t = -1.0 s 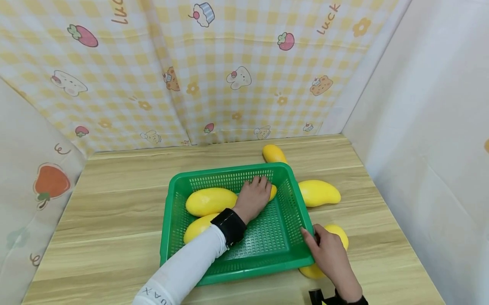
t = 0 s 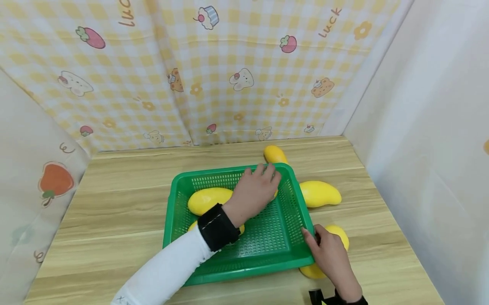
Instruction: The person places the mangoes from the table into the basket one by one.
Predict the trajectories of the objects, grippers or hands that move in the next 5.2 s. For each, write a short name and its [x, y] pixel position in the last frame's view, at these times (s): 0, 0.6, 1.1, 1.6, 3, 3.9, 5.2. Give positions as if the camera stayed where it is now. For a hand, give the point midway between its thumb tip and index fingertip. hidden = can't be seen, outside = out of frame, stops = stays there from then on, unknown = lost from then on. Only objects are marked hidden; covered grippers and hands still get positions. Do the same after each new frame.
left hand: [272, 180] [207, 184] [170, 196] [170, 214] stops
right hand: [303, 235] [304, 235] [303, 235] [304, 235] [306, 187] [291, 157] [272, 155]

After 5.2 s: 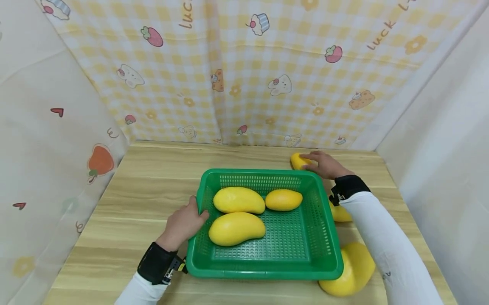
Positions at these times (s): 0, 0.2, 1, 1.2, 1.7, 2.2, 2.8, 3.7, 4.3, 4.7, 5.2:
small orange-yellow mango: [303, 164] [303, 163] [305, 165] [305, 165] [312, 164] [317, 151] [310, 152] [282, 198] [280, 213] [282, 220] [283, 225]
right hand: [301, 162] [299, 163] [301, 166] [301, 166] [306, 165] [318, 151] [311, 153] [281, 197] [279, 215] [279, 222] [280, 227]

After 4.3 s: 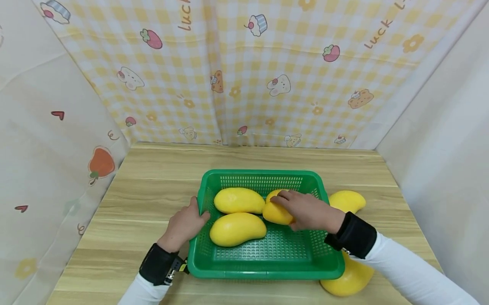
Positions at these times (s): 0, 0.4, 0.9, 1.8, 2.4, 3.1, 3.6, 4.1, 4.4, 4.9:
small orange-yellow mango: [280, 213] [283, 219] [284, 224] [287, 223] stops
large yellow mango: [351, 271] [351, 271] [351, 271] [351, 271] [351, 271] [351, 271] [351, 271] [351, 271] [350, 270] [359, 277]
right hand: [279, 214] [280, 221] [281, 226] [282, 221] [284, 219] [321, 209] [345, 221] [349, 258] [344, 272] [344, 274]

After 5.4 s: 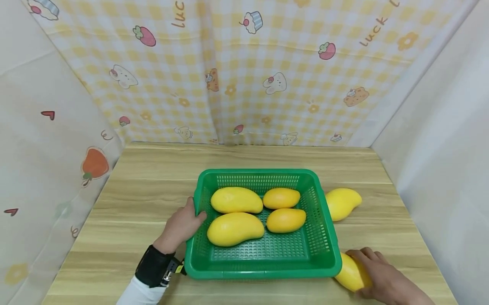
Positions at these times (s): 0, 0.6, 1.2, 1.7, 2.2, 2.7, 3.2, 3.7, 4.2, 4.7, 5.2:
large yellow mango: [357, 274] [368, 250] [362, 231] [333, 220] [305, 223] [290, 232] [287, 239] [287, 246] stops
right hand: [349, 278] [368, 255] [361, 236] [333, 225] [305, 228] [289, 236] [285, 241] [287, 247] [286, 250] stops

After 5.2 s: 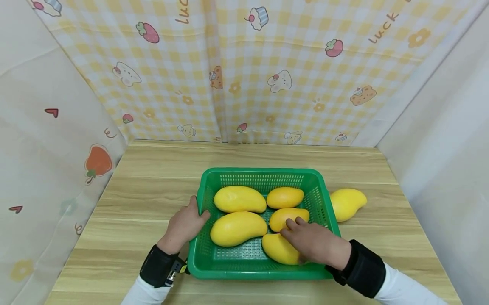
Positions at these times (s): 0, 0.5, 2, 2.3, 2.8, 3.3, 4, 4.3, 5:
large yellow mango with pointed tip: [345, 204] [345, 204] [345, 204] [346, 206] [345, 205] [346, 205] [347, 206] [351, 201] [335, 191]
right hand: [291, 254] [292, 250] [346, 206] [342, 208] [341, 206] [337, 205] [339, 206] [347, 200] [335, 191]

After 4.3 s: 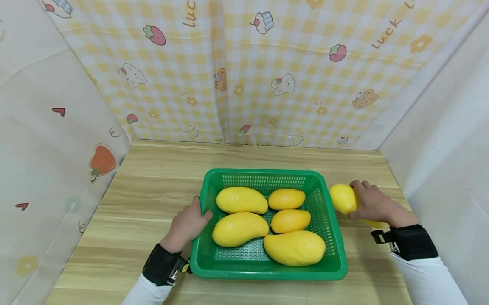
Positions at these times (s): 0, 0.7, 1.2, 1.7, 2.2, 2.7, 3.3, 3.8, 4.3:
large yellow mango with pointed tip: [352, 203] [337, 193] [307, 205] [278, 219] [258, 238] [248, 246] [241, 252] stops
right hand: [348, 202] [337, 193] [305, 205] [275, 220] [255, 240] [246, 247] [238, 250] stops

